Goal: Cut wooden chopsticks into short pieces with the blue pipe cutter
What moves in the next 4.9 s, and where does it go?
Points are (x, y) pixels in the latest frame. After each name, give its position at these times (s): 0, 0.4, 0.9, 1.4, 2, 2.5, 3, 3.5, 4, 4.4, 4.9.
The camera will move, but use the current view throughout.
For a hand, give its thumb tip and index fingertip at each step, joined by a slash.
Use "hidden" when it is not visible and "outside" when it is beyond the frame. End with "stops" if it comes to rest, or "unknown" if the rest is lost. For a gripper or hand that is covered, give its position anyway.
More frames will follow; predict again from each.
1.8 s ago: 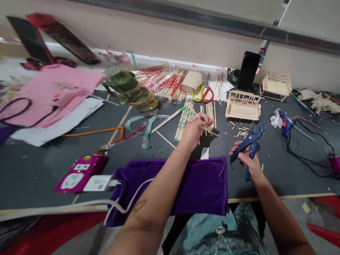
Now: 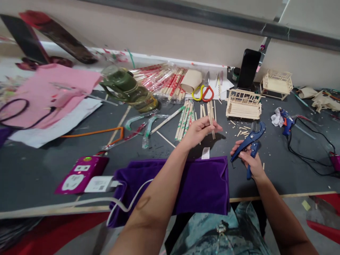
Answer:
blue pipe cutter: (251, 142) (251, 142) (252, 143) (258, 138) (231, 149) (230, 150) (230, 151) (230, 152) (234, 146) stops
pair of bare wooden chopsticks: (211, 125) (211, 123) (211, 123) (214, 132) (212, 154) (211, 154) (211, 154) (214, 153) (219, 142) (221, 141) (223, 140)
left hand: (216, 127)/(216, 126) (215, 128)/(215, 128) (215, 129)/(215, 129) (215, 141)/(214, 144) (212, 155)/(211, 163) (208, 156)/(207, 164) (205, 156)/(209, 164) (207, 157)/(212, 161) (217, 145)/(216, 150) (220, 143)/(219, 146) (222, 143)/(221, 146)
right hand: (241, 152)/(238, 144) (241, 152)/(238, 144) (241, 152)/(239, 144) (244, 153)/(244, 145) (238, 162)/(237, 146) (238, 161)/(236, 147) (239, 162)/(237, 148) (234, 164)/(234, 159) (232, 157)/(234, 158) stops

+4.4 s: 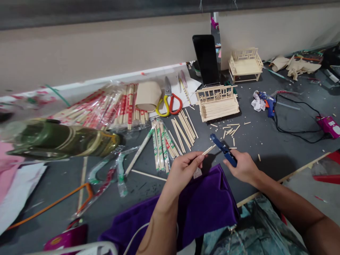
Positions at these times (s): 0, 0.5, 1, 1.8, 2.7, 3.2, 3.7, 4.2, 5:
blue pipe cutter: (224, 149) (225, 147) (228, 148) (221, 153) (222, 154) (221, 150) (223, 147) (223, 152) (220, 156)
pair of bare wooden chopsticks: (206, 152) (208, 151) (204, 150) (202, 159) (205, 157) (206, 152) (203, 149) (204, 157) (204, 160)
left hand: (205, 156)/(207, 158) (208, 156)/(209, 157) (202, 155)/(204, 156) (203, 163)/(205, 163) (205, 162)/(206, 162) (206, 157)/(206, 160) (203, 155)/(204, 156) (205, 161)/(206, 161) (205, 165)/(206, 164)
right hand: (225, 162)/(227, 160) (226, 160)/(228, 159) (227, 163)/(227, 159) (227, 167)/(225, 155) (223, 167)/(226, 163) (221, 163)/(225, 162) (224, 160)/(227, 161) (225, 167)/(226, 159) (225, 170)/(224, 156)

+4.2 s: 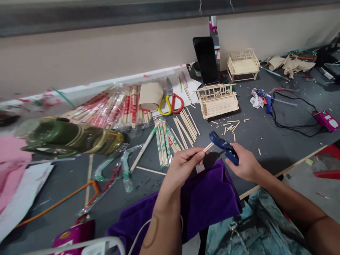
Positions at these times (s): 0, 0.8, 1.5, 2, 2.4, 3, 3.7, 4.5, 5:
blue pipe cutter: (224, 146) (221, 150) (220, 150) (220, 149) (220, 150) (219, 149) (219, 148) (230, 142) (220, 150)

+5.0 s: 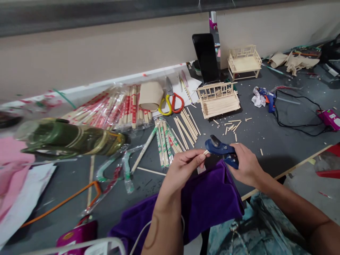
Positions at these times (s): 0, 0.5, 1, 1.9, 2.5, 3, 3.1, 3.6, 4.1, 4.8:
blue pipe cutter: (222, 150) (221, 150) (221, 152) (221, 154) (223, 149) (222, 146) (227, 141) (247, 135) (248, 135) (245, 140)
pair of bare wooden chopsticks: (205, 153) (206, 154) (206, 156) (207, 157) (209, 151) (207, 149) (208, 147) (193, 141) (172, 141) (171, 140)
left hand: (208, 155)/(209, 158) (208, 157)/(210, 159) (209, 158)/(207, 167) (210, 159)/(211, 162) (211, 154)/(212, 157) (210, 151)/(211, 154) (209, 150)/(210, 153) (196, 144)/(198, 145) (179, 137)/(174, 130) (166, 139)/(170, 140)
right hand: (228, 162)/(228, 149) (230, 163)/(228, 149) (229, 164)/(226, 151) (227, 166)/(229, 161) (225, 162)/(228, 157) (225, 156)/(229, 156) (226, 153)/(230, 154) (236, 148)/(234, 143) (238, 147)/(236, 141) (235, 152)/(233, 145)

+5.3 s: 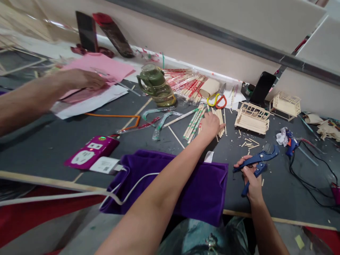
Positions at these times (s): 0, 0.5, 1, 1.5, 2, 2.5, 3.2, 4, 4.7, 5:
bundle of bare wooden sticks: (217, 122) (215, 121) (209, 117) (202, 117) (214, 114) (233, 118) (218, 119) (220, 117) (219, 116) (217, 116)
left hand: (225, 123)/(214, 118) (221, 123)/(214, 111) (210, 123)/(208, 117) (205, 122)/(202, 119) (215, 120)/(213, 117) (239, 126)/(232, 125) (229, 118)/(226, 116) (231, 119)/(230, 119) stops

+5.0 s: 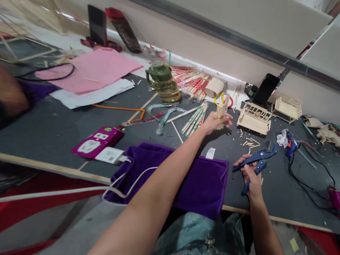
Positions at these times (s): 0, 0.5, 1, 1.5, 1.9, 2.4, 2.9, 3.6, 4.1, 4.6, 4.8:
blue pipe cutter: (258, 159) (258, 158) (258, 159) (258, 159) (258, 159) (258, 160) (257, 160) (256, 160) (255, 160) (255, 145) (255, 136)
bundle of bare wooden sticks: (221, 114) (221, 114) (214, 116) (211, 116) (214, 116) (217, 115) (209, 117) (203, 116) (176, 125) (168, 130) (171, 120)
chopsticks in green-printed wrapper: hidden hidden (217, 122) (213, 123) (216, 123) (219, 123) (216, 117) (229, 127) stops
left hand: (231, 118)/(232, 119) (231, 117)/(232, 118) (224, 110)/(220, 108) (218, 114)/(215, 117) (221, 111)/(219, 114) (224, 113)/(218, 118) (221, 112)/(217, 114) (214, 111)/(209, 115) (184, 134)/(175, 133) (179, 131)/(174, 130) (186, 118)/(185, 117)
right hand: (245, 165)/(245, 158) (246, 165)/(246, 158) (245, 165)/(245, 158) (245, 165)/(245, 158) (245, 165)/(245, 159) (244, 166)/(245, 159) (243, 167)/(244, 160) (242, 168)/(242, 160) (241, 168)/(240, 161) (242, 154)/(242, 147) (242, 143)/(242, 137)

